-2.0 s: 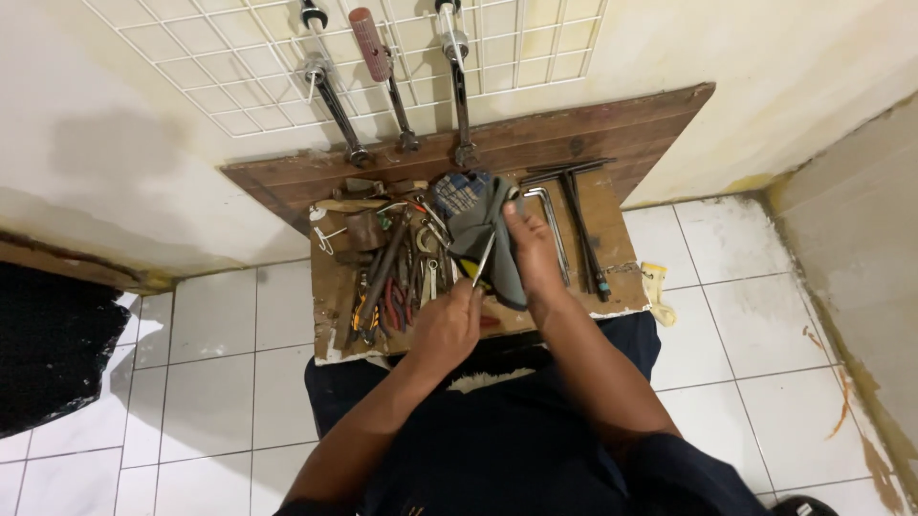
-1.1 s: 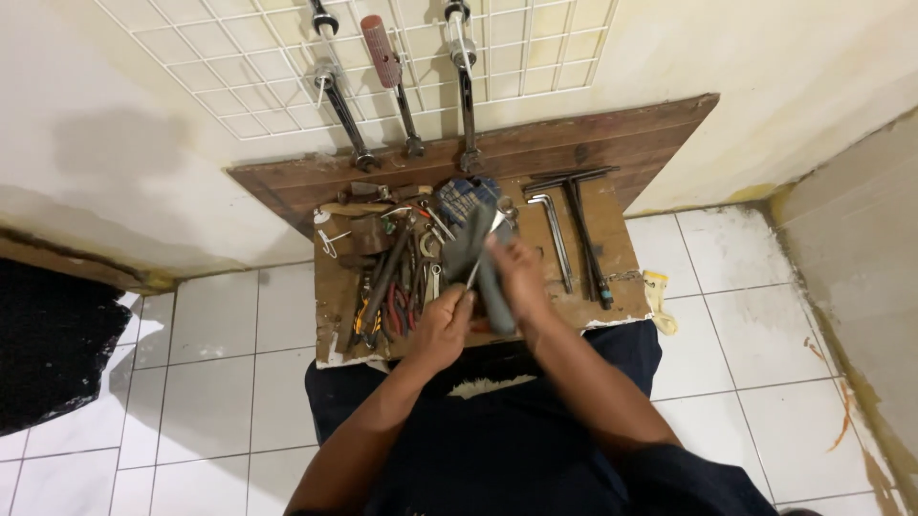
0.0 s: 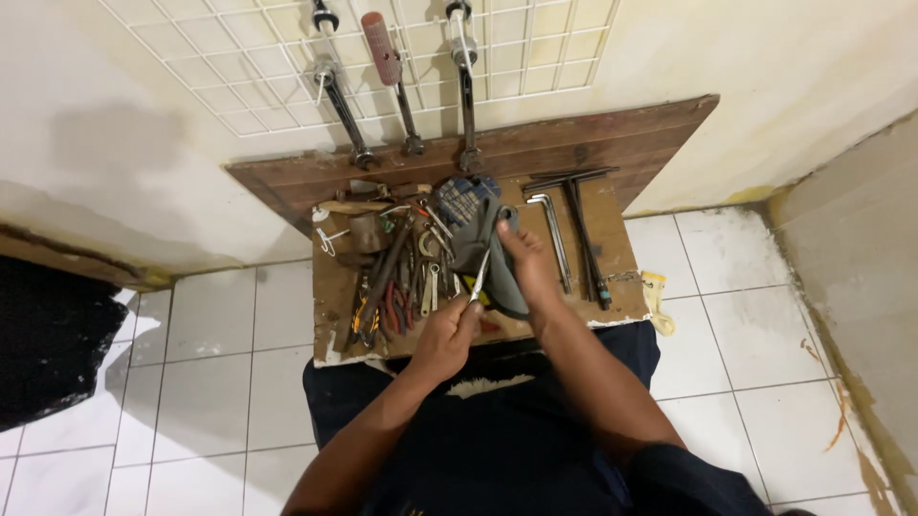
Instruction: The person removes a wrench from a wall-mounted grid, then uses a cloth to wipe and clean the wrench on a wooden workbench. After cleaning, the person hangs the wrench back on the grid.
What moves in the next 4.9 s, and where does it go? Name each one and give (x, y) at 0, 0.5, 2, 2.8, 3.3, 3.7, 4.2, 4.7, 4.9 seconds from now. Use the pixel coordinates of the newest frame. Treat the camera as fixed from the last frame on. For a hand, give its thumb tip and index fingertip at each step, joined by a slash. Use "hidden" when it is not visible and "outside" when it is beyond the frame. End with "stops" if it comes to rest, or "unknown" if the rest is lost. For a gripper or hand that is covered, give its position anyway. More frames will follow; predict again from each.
gray cloth with yellow patch: (492, 261) (474, 283) (474, 270) (469, 279) (456, 303) (466, 297) (471, 264) (471, 255) (470, 255)
left hand: (473, 301)/(481, 323) (465, 300)/(472, 322) (465, 316)/(458, 310) (457, 304)/(458, 327) (455, 296)/(459, 318) (454, 295)/(453, 324) (456, 304)/(460, 318) (458, 307)/(459, 322) (463, 309)/(470, 333)
right hand: (495, 225)/(500, 246) (475, 248)/(483, 267) (480, 240)/(486, 264) (475, 245)/(477, 262) (466, 269)/(470, 280) (466, 260)/(467, 268) (471, 228)/(477, 252) (485, 219)/(480, 238) (482, 225)/(484, 244)

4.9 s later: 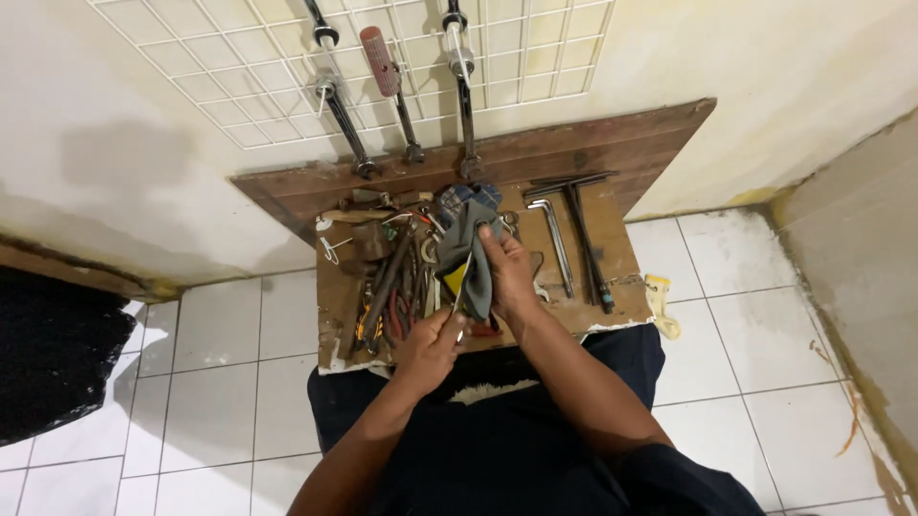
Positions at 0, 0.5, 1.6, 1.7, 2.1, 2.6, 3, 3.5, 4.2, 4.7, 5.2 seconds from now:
silver combination wrench: (465, 278) (458, 265) (463, 268) (463, 256) (465, 257) (467, 252) (467, 247) (463, 261) (463, 266) (457, 269) (458, 260)
gray cloth with yellow patch: (468, 259) (455, 295) (460, 270) (448, 305) (456, 304) (456, 287) (463, 285) (470, 258) (466, 259) (450, 280) (448, 307)
left hand: (461, 313)/(469, 336) (449, 310)/(459, 329) (455, 314)/(446, 330) (456, 315)/(444, 323) (444, 296)/(440, 323) (448, 295)/(447, 293) (475, 324)/(445, 271) (450, 303)/(456, 313) (450, 310)/(450, 306) (449, 306)/(449, 321) (453, 316)/(448, 311)
right hand: (479, 230)/(481, 248) (462, 260)/(469, 277) (454, 242)/(463, 266) (441, 265)/(449, 284) (465, 264)/(468, 273) (462, 258)/(463, 267) (463, 261)/(464, 267) (454, 230)/(471, 265) (462, 235)/(469, 258) (460, 245)/(460, 265) (446, 275)/(452, 288)

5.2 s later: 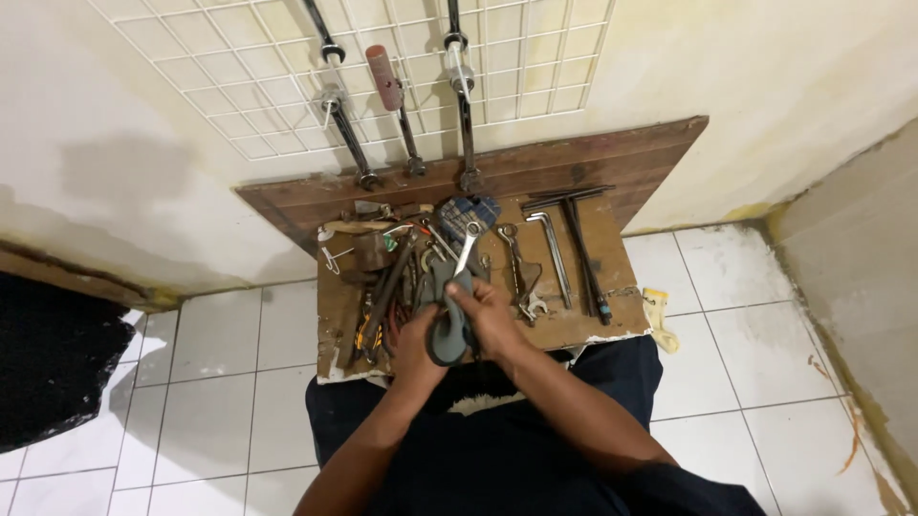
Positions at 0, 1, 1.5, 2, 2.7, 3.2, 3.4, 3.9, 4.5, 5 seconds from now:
silver combination wrench: (459, 268) (438, 316) (459, 265) (459, 260) (469, 281) (469, 282) (468, 284) (465, 283) (456, 288) (436, 276)
gray cloth with yellow patch: (449, 314) (480, 338) (459, 332) (453, 299) (463, 266) (461, 270) (466, 258) (492, 234) (463, 263) (477, 269)
left hand: (453, 323)/(449, 319) (425, 313)/(414, 312) (459, 282)/(460, 283) (466, 282)/(465, 283) (462, 301)/(470, 303) (457, 304)/(467, 316) (458, 305)/(470, 320) (456, 302)/(468, 320) (455, 302)/(455, 306) (423, 294)/(424, 295)
right hand: (447, 283)/(454, 296) (470, 334)/(467, 325) (456, 311)/(462, 317) (463, 272)/(458, 271) (485, 233)/(475, 256) (471, 241)/(468, 252) (492, 227)/(494, 241) (504, 203)/(504, 219) (474, 243)/(474, 253) (474, 263)/(496, 240)

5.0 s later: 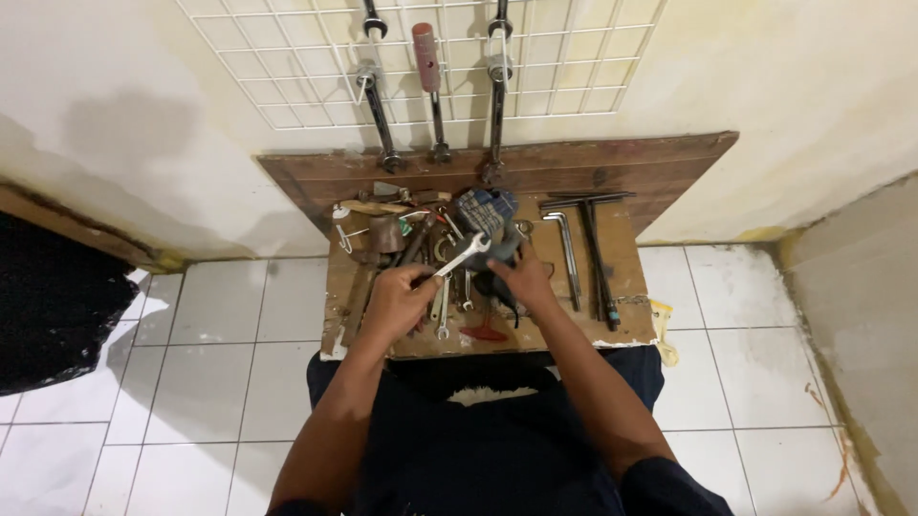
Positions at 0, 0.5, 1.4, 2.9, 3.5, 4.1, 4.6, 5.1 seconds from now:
silver combination wrench: (453, 264) (468, 265) (462, 269) (389, 38) outside outside outside outside
left hand: (439, 281)/(438, 282) (445, 265)/(445, 255) (461, 262)/(457, 258) outside outside outside outside outside
right hand: (488, 255)/(512, 235) (482, 302)/(478, 294) (476, 300)/(458, 306) (410, 98)/(389, 100) outside outside outside outside

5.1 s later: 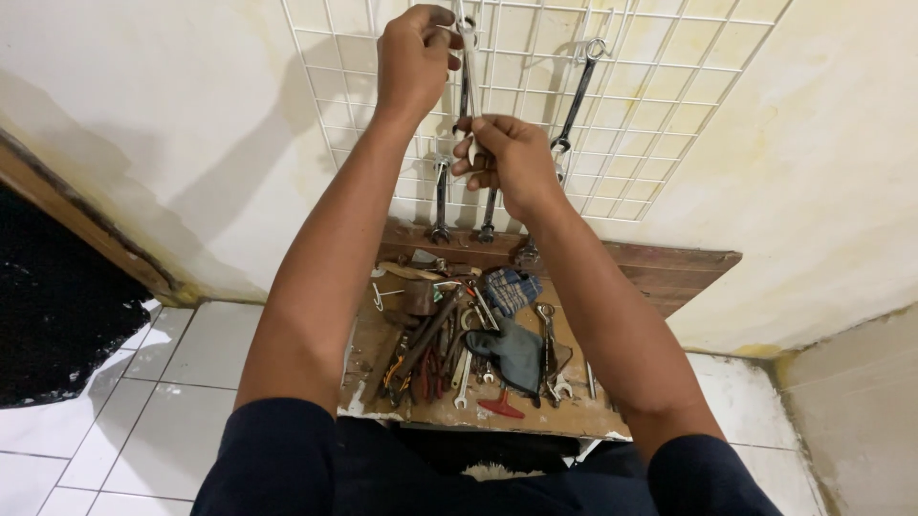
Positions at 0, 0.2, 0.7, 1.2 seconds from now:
silver combination wrench: (472, 89) (471, 106) (464, 116) (467, 104)
left hand: (445, 36)/(456, 22) (463, 19)/(461, 39) (469, 66)/(466, 52) (465, 73)/(469, 41)
right hand: (479, 122)/(462, 127) (478, 138)/(464, 141) (469, 157)/(463, 152) (492, 352)/(482, 335)

